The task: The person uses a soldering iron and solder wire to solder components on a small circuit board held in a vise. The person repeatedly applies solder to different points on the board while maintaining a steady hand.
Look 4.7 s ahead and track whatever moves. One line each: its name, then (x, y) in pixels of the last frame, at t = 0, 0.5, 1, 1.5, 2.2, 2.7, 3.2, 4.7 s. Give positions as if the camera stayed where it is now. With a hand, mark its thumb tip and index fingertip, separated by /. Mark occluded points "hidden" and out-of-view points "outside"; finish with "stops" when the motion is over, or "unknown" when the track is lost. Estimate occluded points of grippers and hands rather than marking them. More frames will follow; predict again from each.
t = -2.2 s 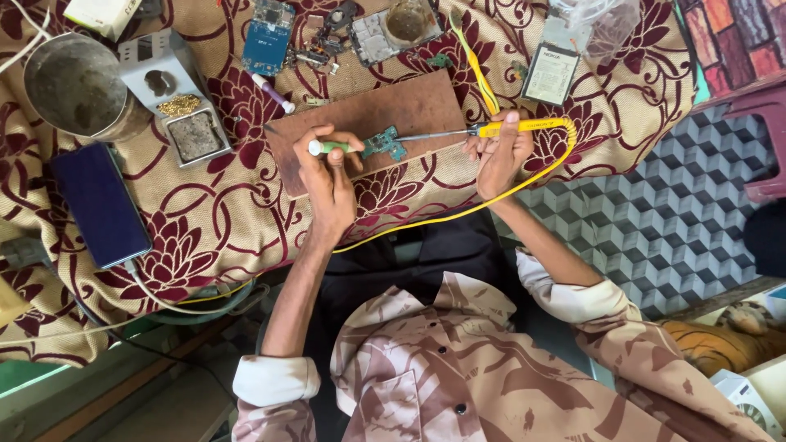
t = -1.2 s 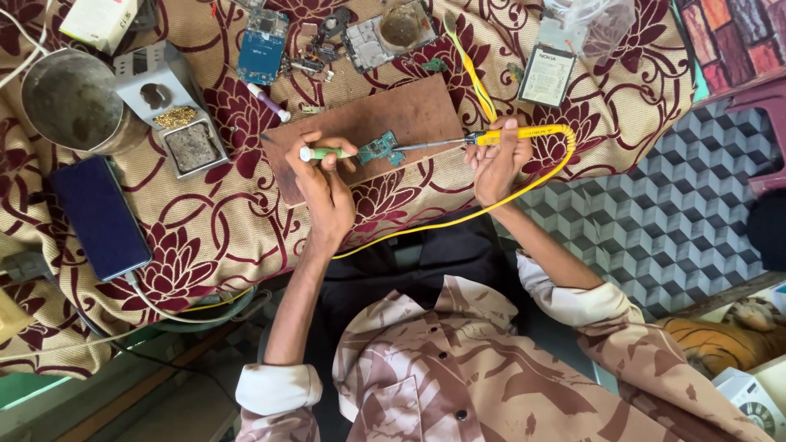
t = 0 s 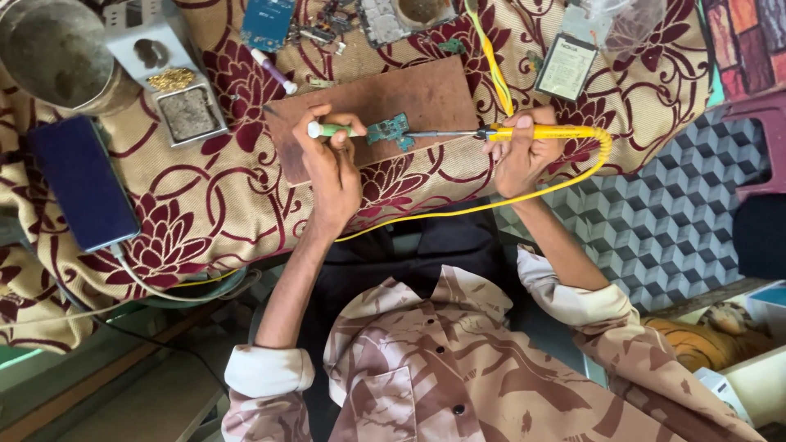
yellow soldering iron: (507, 133) (495, 115) (479, 81) (475, 89) (491, 96) (496, 110) outside (533, 60)
green screwdriver with white cap: (330, 130) (329, 125) (329, 119) (331, 115) (336, 110) (335, 110) (337, 109) (336, 117)
left hand: (335, 130)/(326, 109) (333, 125)/(324, 102) (333, 125)/(317, 91) (336, 120)/(318, 86) (340, 116)/(324, 82) (339, 117)/(322, 81) (341, 118)/(326, 82) (340, 126)/(325, 90)
right hand: (527, 117)/(513, 126) (489, 98)/(485, 113) (469, 60)/(488, 93) (456, 70)/(480, 93) (491, 71)/(500, 106) (500, 84)/(503, 117) outside (553, 52)/(526, 55)

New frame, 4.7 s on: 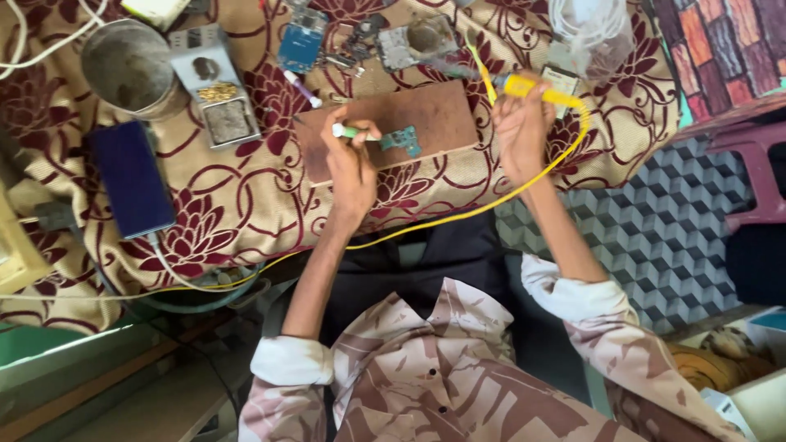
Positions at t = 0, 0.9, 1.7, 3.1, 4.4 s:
yellow soldering iron: (526, 88) (502, 149) (501, 156) stops
green screwdriver with white cap: (351, 133) (344, 142) stops
left hand: (354, 141)/(343, 108) (343, 149)/(334, 118) (344, 149)/(336, 128) stops
right hand: (542, 81)/(519, 85) (517, 135)/(498, 144) (517, 143)/(497, 151) stops

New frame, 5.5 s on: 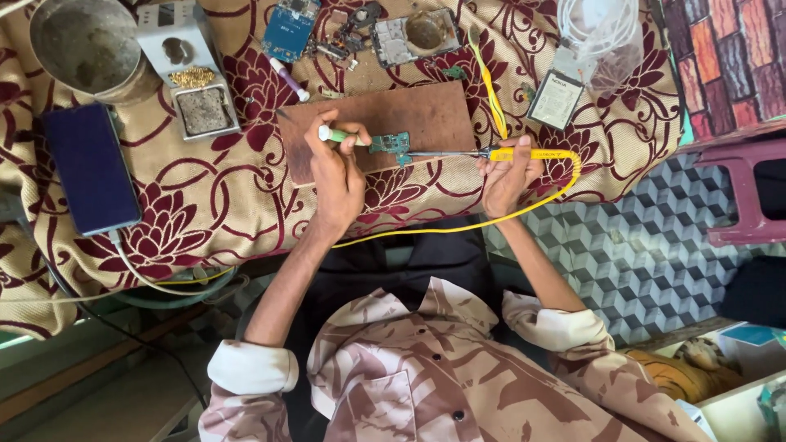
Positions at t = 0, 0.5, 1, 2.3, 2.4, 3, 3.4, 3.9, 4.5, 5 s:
yellow soldering iron: (507, 153) (506, 151) (495, 150) (484, 154) (485, 154) (484, 157) (488, 148) (528, 109) (487, 12) (496, 10)
left hand: (340, 140)/(334, 112) (342, 141)/(334, 110) (336, 142)/(329, 112) (339, 139)/(332, 111) (339, 137)/(331, 111) (342, 139)/(332, 111) (342, 142)/(334, 112) (343, 141)/(335, 115) (354, 147)/(350, 116) (353, 148)/(349, 117)
right hand: (528, 143)/(504, 148) (520, 133)/(503, 146) (500, 130)/(500, 150) (477, 133)/(487, 156) (479, 132)/(489, 158) (478, 134)/(486, 161) (485, 126)/(492, 155) (538, 92)/(530, 103) outside/(489, 19) outside/(488, 22)

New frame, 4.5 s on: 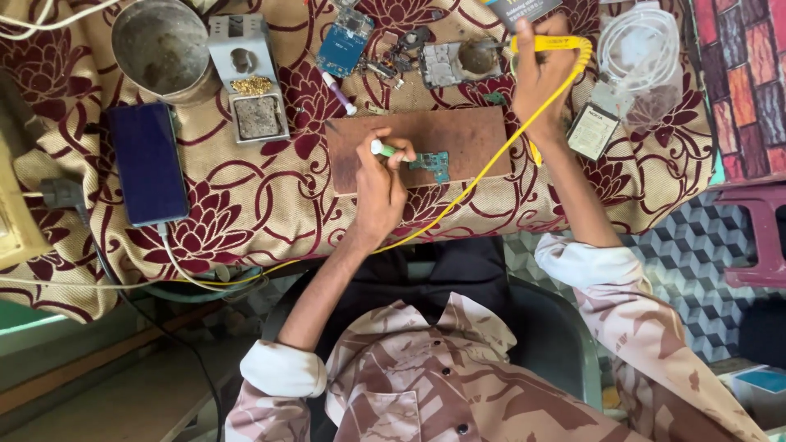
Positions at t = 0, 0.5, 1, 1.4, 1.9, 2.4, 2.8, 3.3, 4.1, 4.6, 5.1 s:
yellow soldering iron: (528, 43) (537, 41) (510, 48) (555, 116) (529, 171) (518, 178) stops
green screwdriver with white cap: (388, 151) (388, 151) (386, 150) (381, 150) (374, 151) stops
left hand: (387, 160)/(387, 130) (386, 161)/(386, 131) (386, 158)/(386, 130) (385, 155)/(380, 129) (376, 157)/(373, 132) stops
right hand: (526, 25)/(529, 49) (525, 23)/(527, 52) (500, 32)/(504, 55) (583, 97)/(557, 112) (551, 159)/(528, 163) (540, 167)/(516, 170) (541, 168)/(515, 172) (538, 167)/(511, 169) (523, 160)/(511, 172) (529, 163)/(509, 170) (529, 163)/(510, 171)

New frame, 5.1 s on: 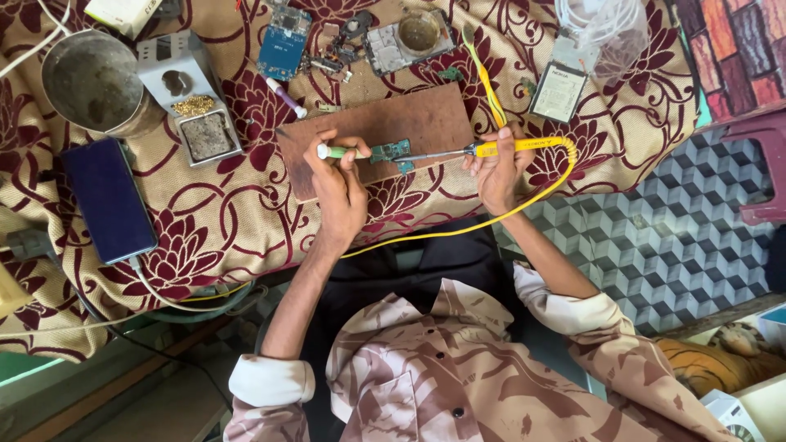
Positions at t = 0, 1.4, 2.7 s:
yellow soldering iron: (493, 149) (481, 158) (437, 121)
green screwdriver with white cap: (338, 152) (340, 147) (336, 130)
left hand: (343, 151)/(331, 131) (344, 150)/(335, 127) (341, 132)/(339, 115)
right hand: (506, 133)/(488, 144) (476, 139)/(484, 156) (415, 107)/(429, 119)

